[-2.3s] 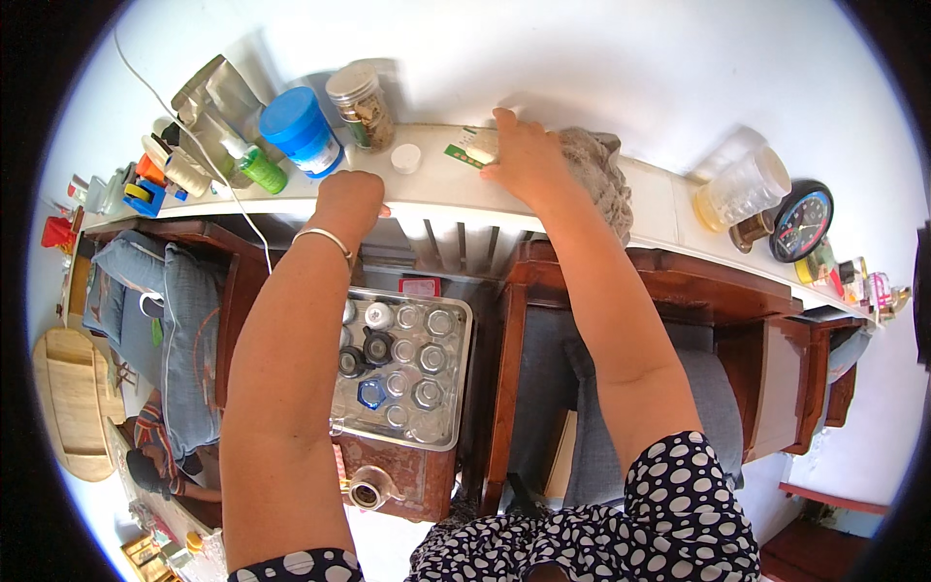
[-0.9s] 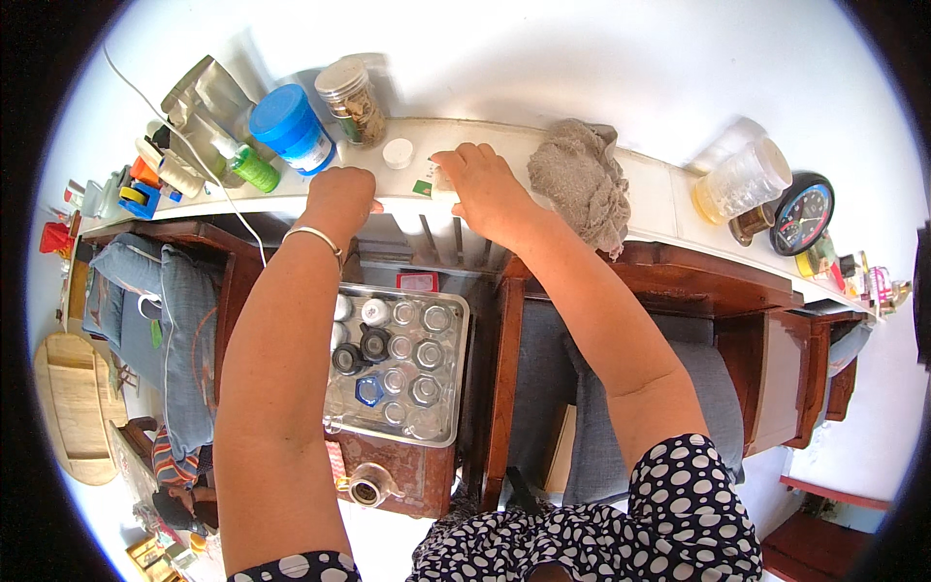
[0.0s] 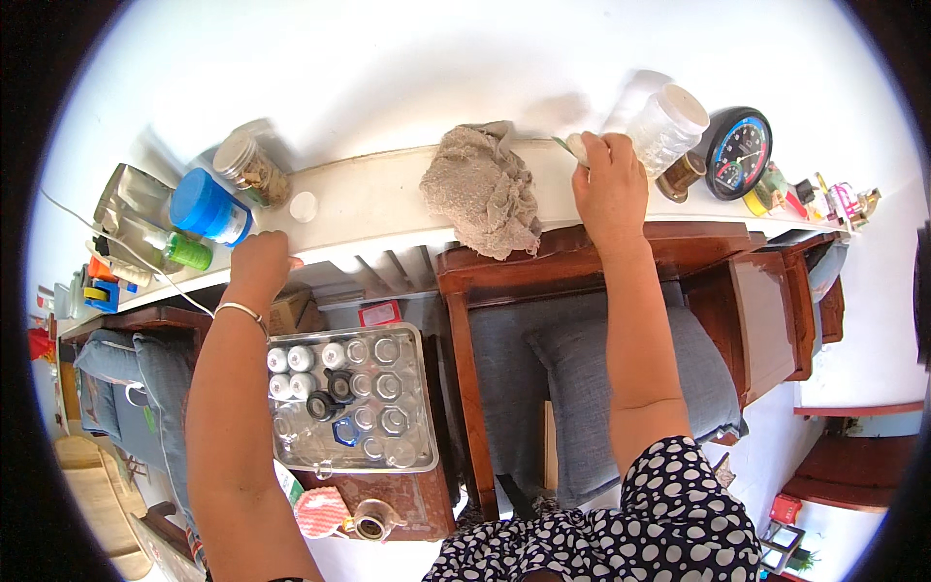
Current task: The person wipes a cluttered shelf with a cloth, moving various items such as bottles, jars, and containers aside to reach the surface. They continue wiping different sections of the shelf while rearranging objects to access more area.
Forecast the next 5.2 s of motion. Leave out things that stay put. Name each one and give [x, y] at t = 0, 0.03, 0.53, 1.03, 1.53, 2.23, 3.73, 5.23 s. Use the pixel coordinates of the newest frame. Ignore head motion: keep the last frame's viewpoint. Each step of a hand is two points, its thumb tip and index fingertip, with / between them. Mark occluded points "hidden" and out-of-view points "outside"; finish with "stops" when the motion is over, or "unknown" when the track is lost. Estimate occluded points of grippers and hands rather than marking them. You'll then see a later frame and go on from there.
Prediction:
small green and white packet of cotton swabs: [573, 148] [573, 154] [578, 174] stops
gray-brown cloth: [482, 189] [482, 189] [482, 189] [482, 189] [447, 178] [500, 181] [398, 219] [357, 230]
right hand: [573, 170]/[576, 139] [586, 175]/[588, 145] [589, 196]/[588, 176] [452, 258]/[464, 195] [433, 218]/[440, 179] [501, 217]/[504, 175] [408, 245]/[389, 234] [373, 249]/[349, 244]

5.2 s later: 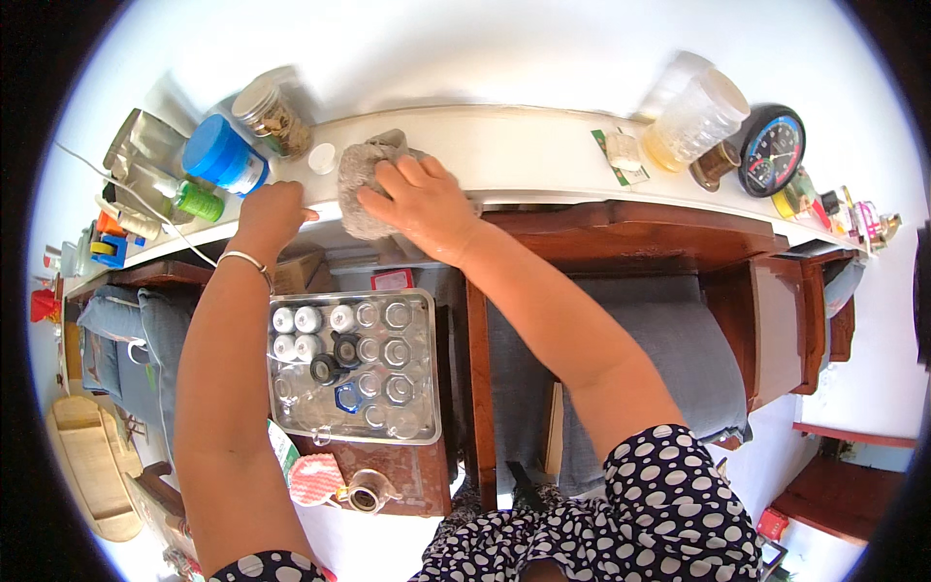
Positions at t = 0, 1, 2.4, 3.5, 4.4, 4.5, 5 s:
gray-brown cloth: [381, 183] [413, 179] [374, 187] [399, 156] [432, 163] [399, 169] [541, 188]
right hand: [397, 206]/[371, 198] [437, 211]/[410, 187] [395, 205]/[384, 196] [402, 173]/[402, 143] [432, 191]/[437, 156] [398, 195]/[399, 159] [541, 216]/[549, 176]

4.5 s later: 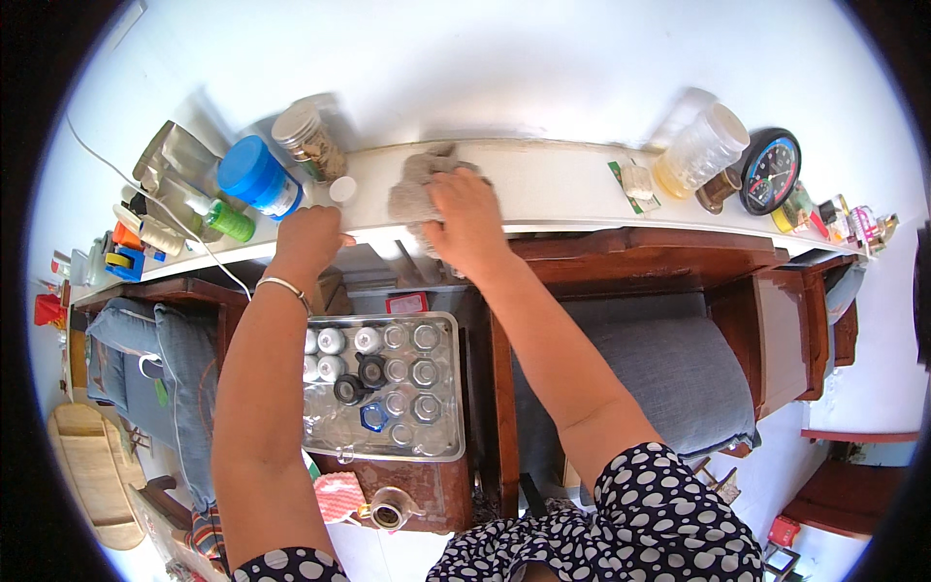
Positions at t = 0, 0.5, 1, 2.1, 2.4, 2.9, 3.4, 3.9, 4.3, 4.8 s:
gray-brown cloth: [432, 196] [564, 216] [402, 203] [527, 212] [445, 198] [521, 182] [412, 192] [566, 186] [408, 188] [529, 162]
right hand: [431, 221]/[432, 188] [564, 241]/[571, 205] [405, 212]/[404, 182] [524, 223]/[537, 200] [449, 214]/[453, 186] [517, 180]/[533, 158] [404, 184]/[405, 156] [567, 179]/[580, 146] [404, 208]/[408, 177] [532, 166]/[543, 135]

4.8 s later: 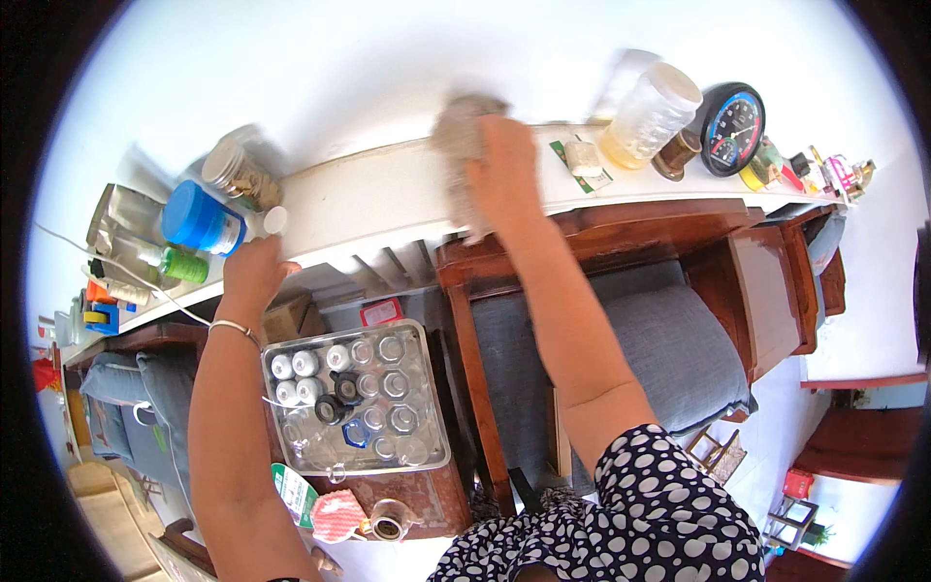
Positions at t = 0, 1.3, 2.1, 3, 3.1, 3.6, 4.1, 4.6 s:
gray-brown cloth: [468, 157] [340, 221] [333, 220] [330, 222] [330, 221] [335, 220] [327, 223] [351, 224]
left hand: [296, 267]/[272, 256] [313, 256]/[296, 247] [158, 297]/[178, 299] [180, 260]/[188, 256] [177, 259]/[191, 257] [186, 265]/[197, 260] stops
right hand: [472, 161]/[480, 127] [368, 245]/[341, 214] [357, 248]/[331, 214] [354, 250]/[330, 215] [355, 251]/[330, 215] [358, 250]/[332, 214] [347, 257]/[327, 218] [378, 242]/[346, 205]

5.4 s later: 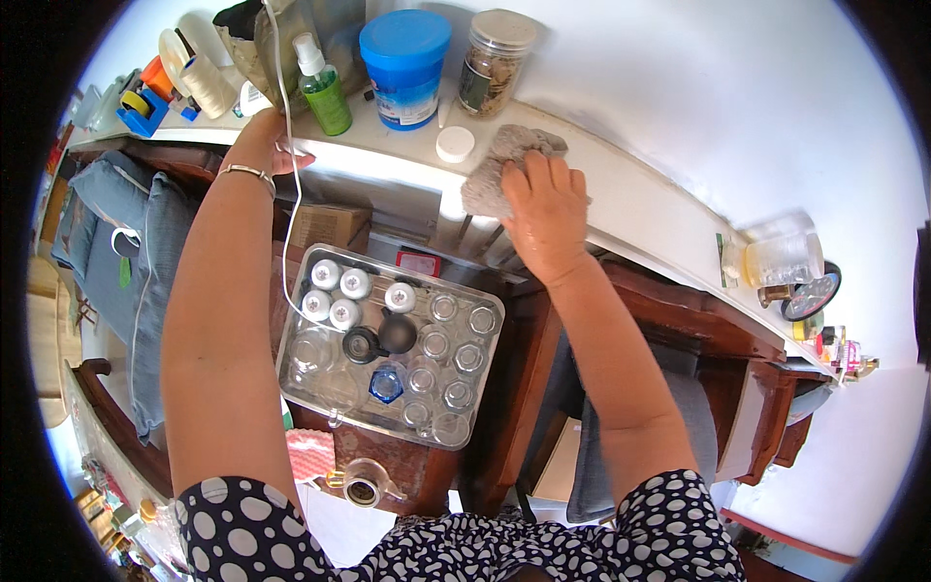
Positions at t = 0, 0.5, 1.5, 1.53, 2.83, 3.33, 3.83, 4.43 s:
gray-brown cloth: [509, 172] [575, 208] [639, 204] [659, 213] [552, 167] stops
small jar with white lid: [455, 144] [455, 144] [455, 144] [455, 144] [378, 145] [507, 203] [577, 130] [584, 187]
right hand: [512, 196]/[511, 178] [594, 235]/[584, 198] [639, 204]/[662, 174] [652, 210]/[674, 183] [391, 180]/[412, 136] [504, 233]/[520, 182] [568, 157]/[568, 117] [585, 206]/[582, 174]

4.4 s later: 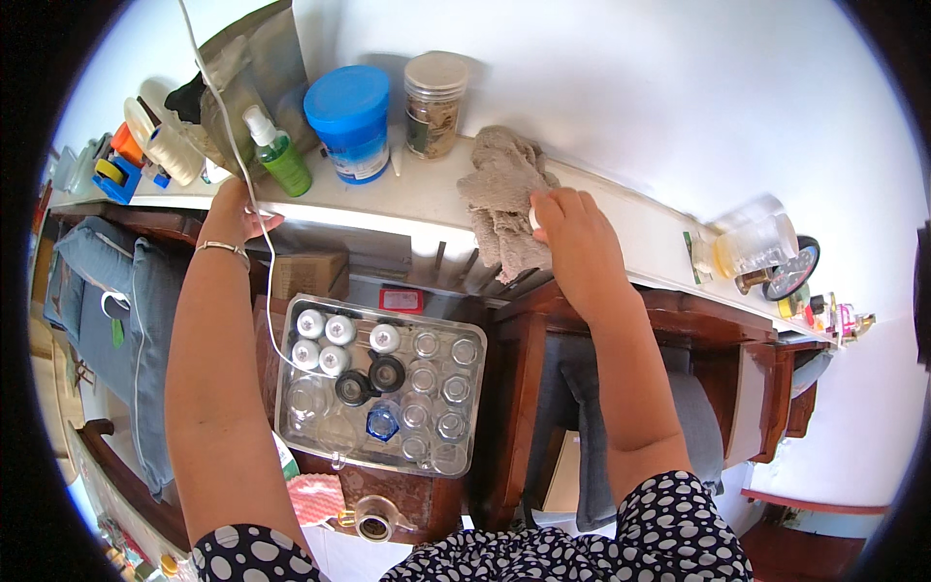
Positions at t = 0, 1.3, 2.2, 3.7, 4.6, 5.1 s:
small jar with white lid: [537, 218] [685, 226] [683, 222] hidden hidden hidden
gold foil pouch: [244, 87] [244, 87] [244, 87] outside [720, 178] [715, 195]
right hand: [547, 231]/[539, 200] [676, 235]/[686, 224] [354, 119]/[356, 50] outside [758, 181]/[759, 187] [742, 205]/[751, 200]

